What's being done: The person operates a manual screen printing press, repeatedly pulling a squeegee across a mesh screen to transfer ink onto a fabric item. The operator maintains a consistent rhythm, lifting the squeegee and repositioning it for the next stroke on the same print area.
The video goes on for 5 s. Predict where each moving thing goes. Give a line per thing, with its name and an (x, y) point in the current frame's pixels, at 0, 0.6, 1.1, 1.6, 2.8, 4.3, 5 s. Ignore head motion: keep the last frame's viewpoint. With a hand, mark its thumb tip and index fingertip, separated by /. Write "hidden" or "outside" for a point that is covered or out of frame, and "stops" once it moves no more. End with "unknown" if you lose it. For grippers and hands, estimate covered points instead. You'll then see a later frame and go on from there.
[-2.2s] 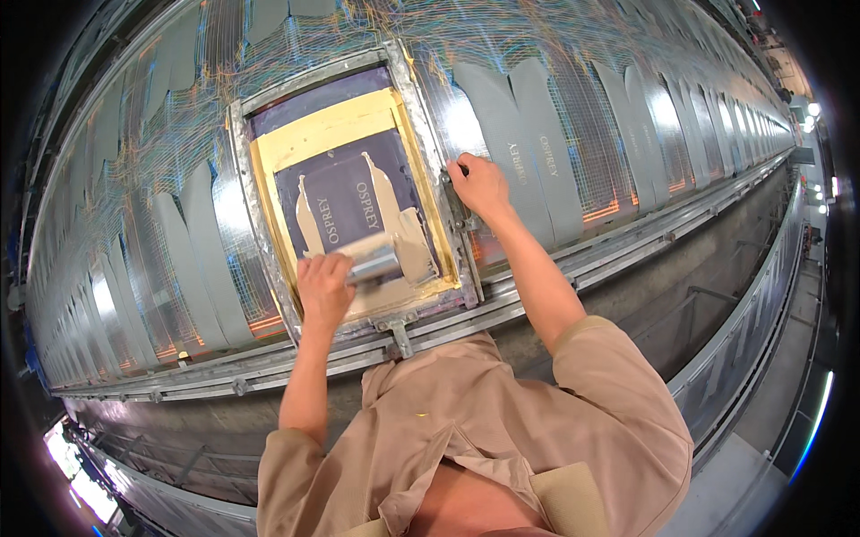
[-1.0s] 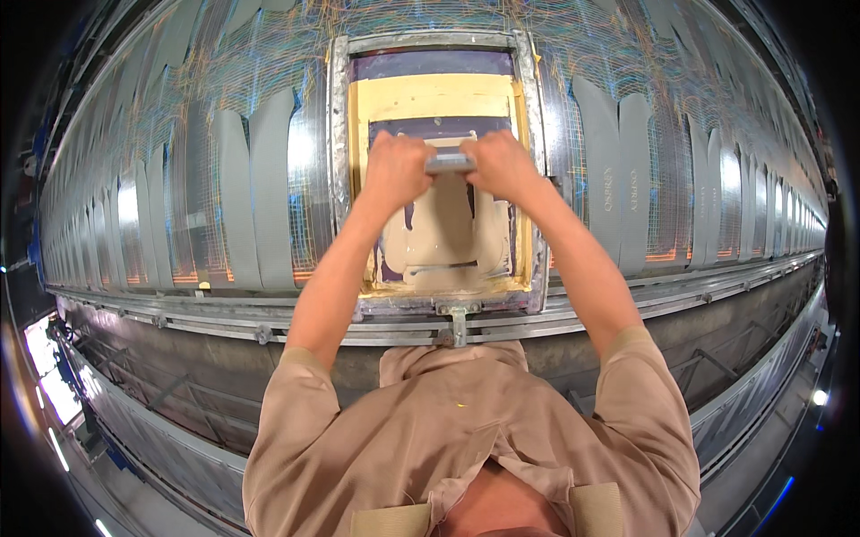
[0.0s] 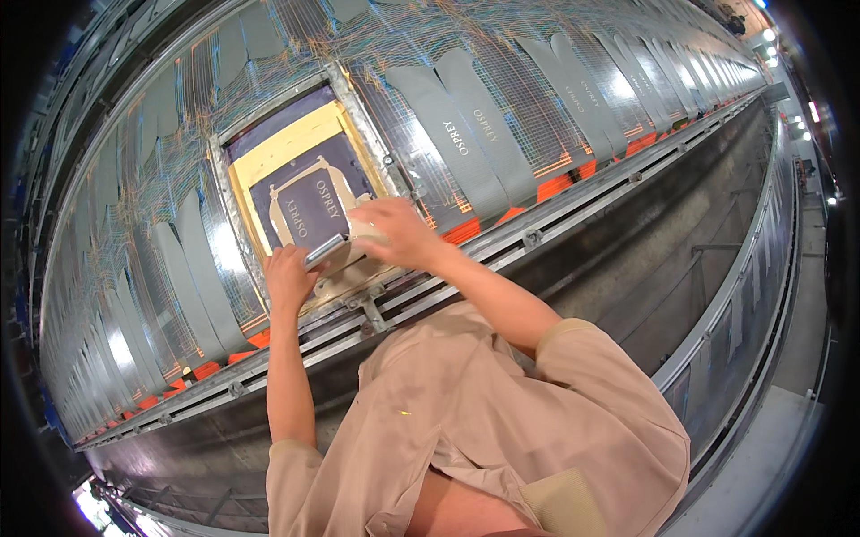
metal-handled squeegee: (322, 252) (310, 268) (313, 273) (314, 273) (316, 271) (329, 271) (332, 254)
left hand: (323, 267)/(308, 258) (298, 286)/(290, 273) (298, 290)/(297, 274) (296, 290)/(296, 274) (298, 289)/(296, 274) (321, 288)/(316, 273) (315, 275)/(313, 254)
right hand: (370, 240)/(363, 212) (564, 207)/(562, 198) (565, 212)/(560, 207) (564, 213)/(559, 207) (531, 209)/(531, 195) (391, 153)/(401, 148) (394, 152)/(402, 155)

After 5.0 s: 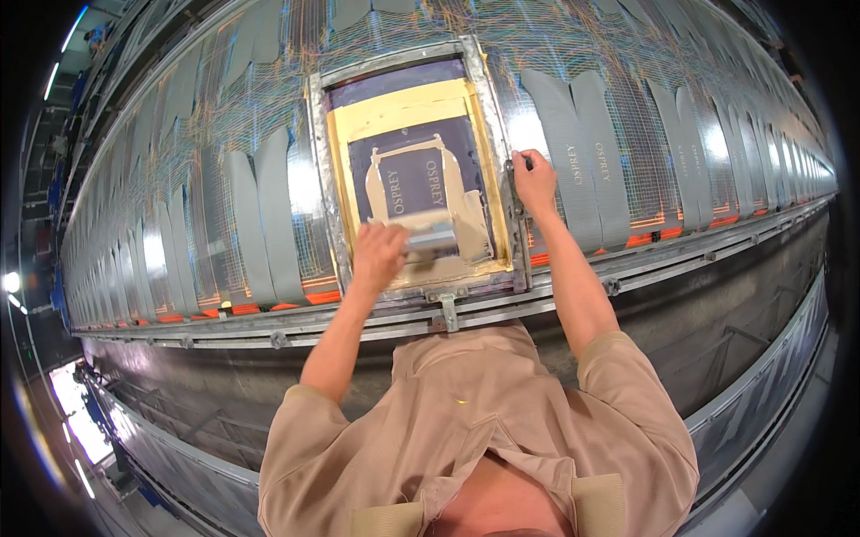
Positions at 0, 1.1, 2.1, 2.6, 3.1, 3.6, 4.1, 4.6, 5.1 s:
metal-handled squeegee: (425, 236) (405, 265) (401, 269) (404, 267) (403, 268) (404, 266) (401, 266) (423, 257) (420, 246)
left hand: (400, 251)/(407, 232) (387, 282)/(391, 266) (385, 280)/(385, 266) (385, 280)/(385, 265) (384, 280)/(387, 264) (384, 278)/(387, 263) (382, 277)/(385, 262) (402, 269)/(401, 258) (401, 261)/(400, 252)
right hand: (515, 154)/(520, 159) (497, 160)/(496, 157) (497, 167)/(496, 159) (497, 167)/(496, 158) (495, 166)/(494, 157) (496, 166)/(495, 157) (498, 167)/(497, 157) (503, 149)/(502, 144) (497, 153)/(495, 151)

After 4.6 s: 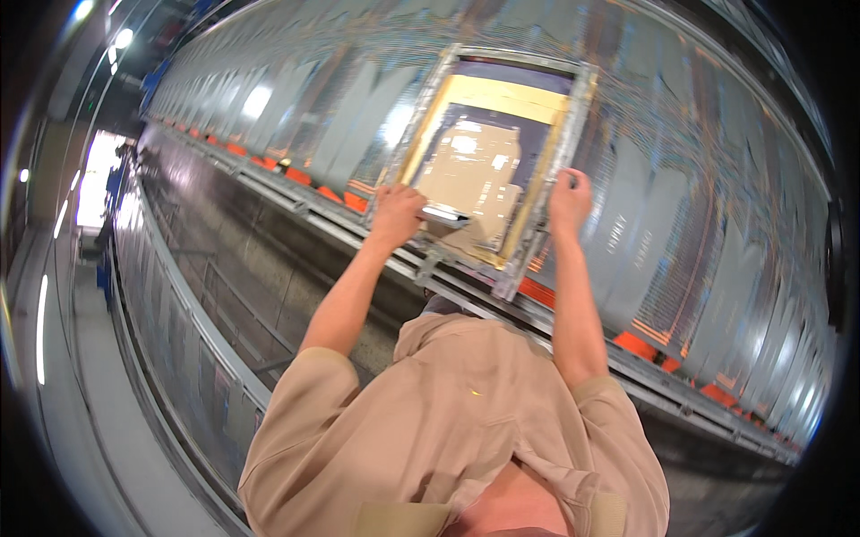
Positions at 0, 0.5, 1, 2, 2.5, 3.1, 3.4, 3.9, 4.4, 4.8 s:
metal-handled squeegee: (441, 216) (446, 210) (447, 218) (492, 125) (458, 204) (493, 130) (458, 202) (457, 207) (336, 159) (311, 179)
metal-framed printing screen: (481, 164) (475, 157) (474, 155) (476, 155) (476, 155) (476, 155) (476, 155) (479, 156) (364, 117) (342, 116)
left hand: (419, 214)/(423, 205) (424, 211)/(428, 203) (424, 215)/(435, 207) (476, 132)/(471, 121) (438, 198)/(441, 192) (475, 133)/(473, 127) (441, 198)/(442, 190) (432, 206)/(440, 197) (328, 163)/(330, 154) (300, 179)/(305, 169)
right hand: (559, 172)/(563, 171) (557, 177)/(557, 177) (563, 183)/(564, 183) (501, 142)/(507, 133) (473, 214)/(476, 203) (500, 147)/(505, 138) (469, 210)/(478, 199) (575, 183)/(578, 196) (425, 127)/(432, 132) (402, 121)/(408, 128)

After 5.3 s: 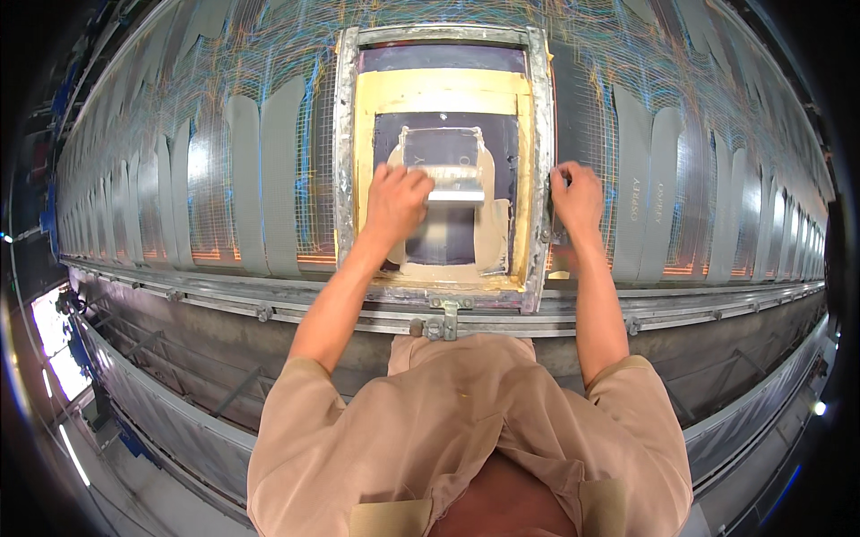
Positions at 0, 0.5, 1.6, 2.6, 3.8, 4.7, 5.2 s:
metal-handled squeegee: (450, 192) (444, 125) (448, 118) (455, 250) (376, 188) (377, 246) (378, 110)
metal-framed printing screen: (443, 166) (442, 167) (442, 167) (451, 169) (378, 159) stops
left hand: (415, 204)/(427, 189) (429, 140)/(425, 130) (432, 131)/(427, 120) (420, 253)/(430, 240) (345, 200)/(352, 185) (354, 250)/(357, 238) (355, 128)/(356, 115)
right hand: (548, 165)/(556, 164) (462, 141)/(465, 128) (464, 133)/(466, 120) (577, 161)/(577, 171) (497, 154)/(508, 157) (399, 247)/(401, 236) (396, 125)/(407, 111)

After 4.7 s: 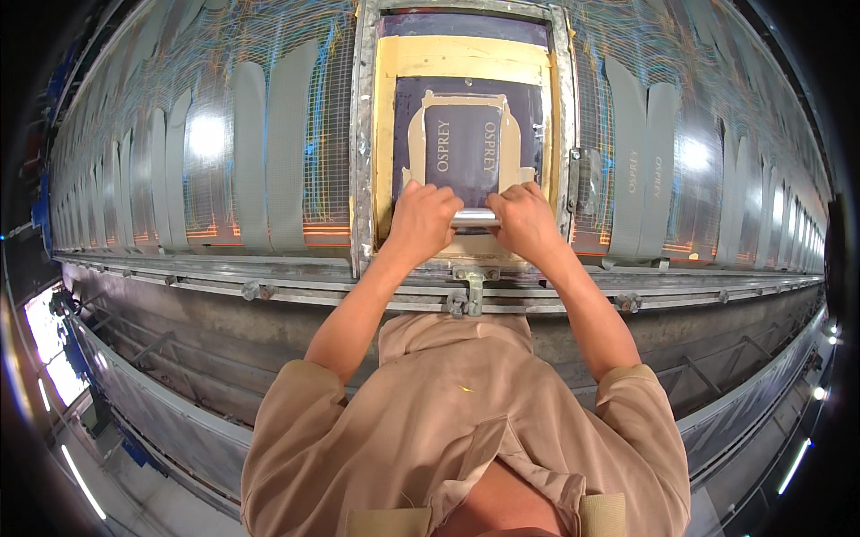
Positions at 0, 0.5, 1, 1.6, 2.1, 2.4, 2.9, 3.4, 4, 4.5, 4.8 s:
metal-handled squeegee: (473, 217) (475, 89) (474, 178) (481, 224) (302, 217) (284, 248) (288, 153) (285, 109) (283, 159) (287, 111) (289, 212)
metal-framed printing screen: (464, 142) (464, 142) (464, 142) (469, 138) (310, 143) (289, 147) stops
left hand: (448, 221)/(454, 209) (453, 103)/(454, 91) (451, 182)/(454, 171) (446, 229)/(455, 215) (285, 223)/(287, 213) (267, 254)/(269, 241) (266, 167)/(269, 155) (274, 126)/(272, 117) (270, 170)/(269, 160) (277, 130)/(273, 122) (276, 213)/(274, 206)
right hand: (493, 219)/(497, 208) (491, 105)/(500, 93) (491, 185)/(496, 170) (589, 142)/(589, 148) (420, 121)/(426, 128) (392, 122)/(401, 129) (363, 120)/(379, 116) (294, 119)/(302, 108) (297, 163)/(298, 156) (294, 123)/(302, 113) (296, 214)/(299, 198)

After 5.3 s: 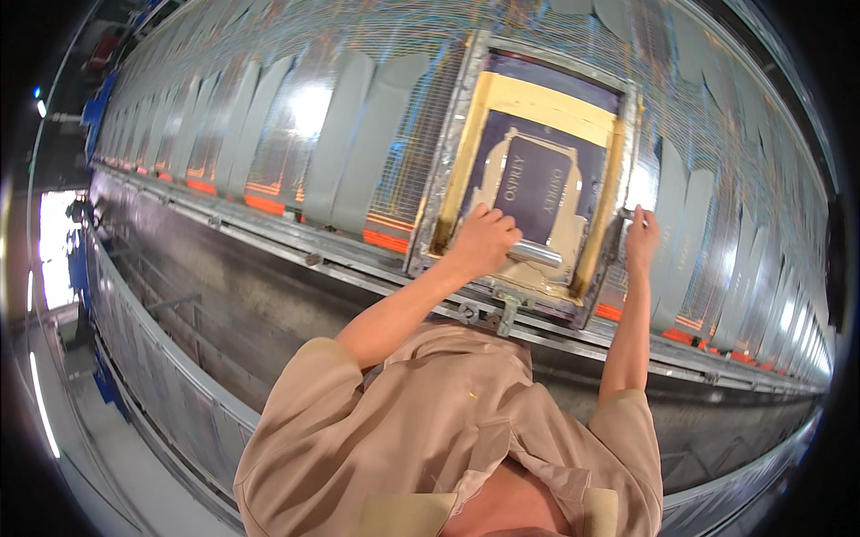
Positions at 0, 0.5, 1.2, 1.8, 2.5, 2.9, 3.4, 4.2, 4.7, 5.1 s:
metal-handled squeegee: (531, 254) (375, 201) (371, 171) (388, 109) (394, 102) (387, 121) (366, 202) (242, 178) (248, 175) (269, 104)
metal-framed printing screen: (532, 180) (397, 136) (386, 140) (377, 135) (377, 135) (377, 135) (379, 139) (259, 125) stops
left hand: (502, 246)/(511, 238) (356, 201)/(363, 194) (346, 171)/(354, 163) (374, 117)/(373, 112) (375, 110)/(375, 103) (371, 130)/(370, 123) (345, 202)/(351, 189) (231, 182)/(234, 175) (238, 176)/(240, 168) (260, 112)/(259, 105)
right hand: (637, 205)/(633, 214) (506, 152)/(507, 164) (476, 149)/(489, 156) (398, 123)/(405, 115) (402, 114)/(410, 107) (396, 138)/(402, 129) (477, 145)/(493, 152) (334, 119)/(341, 131) (333, 125)/(345, 127) (388, 222)/(400, 215)

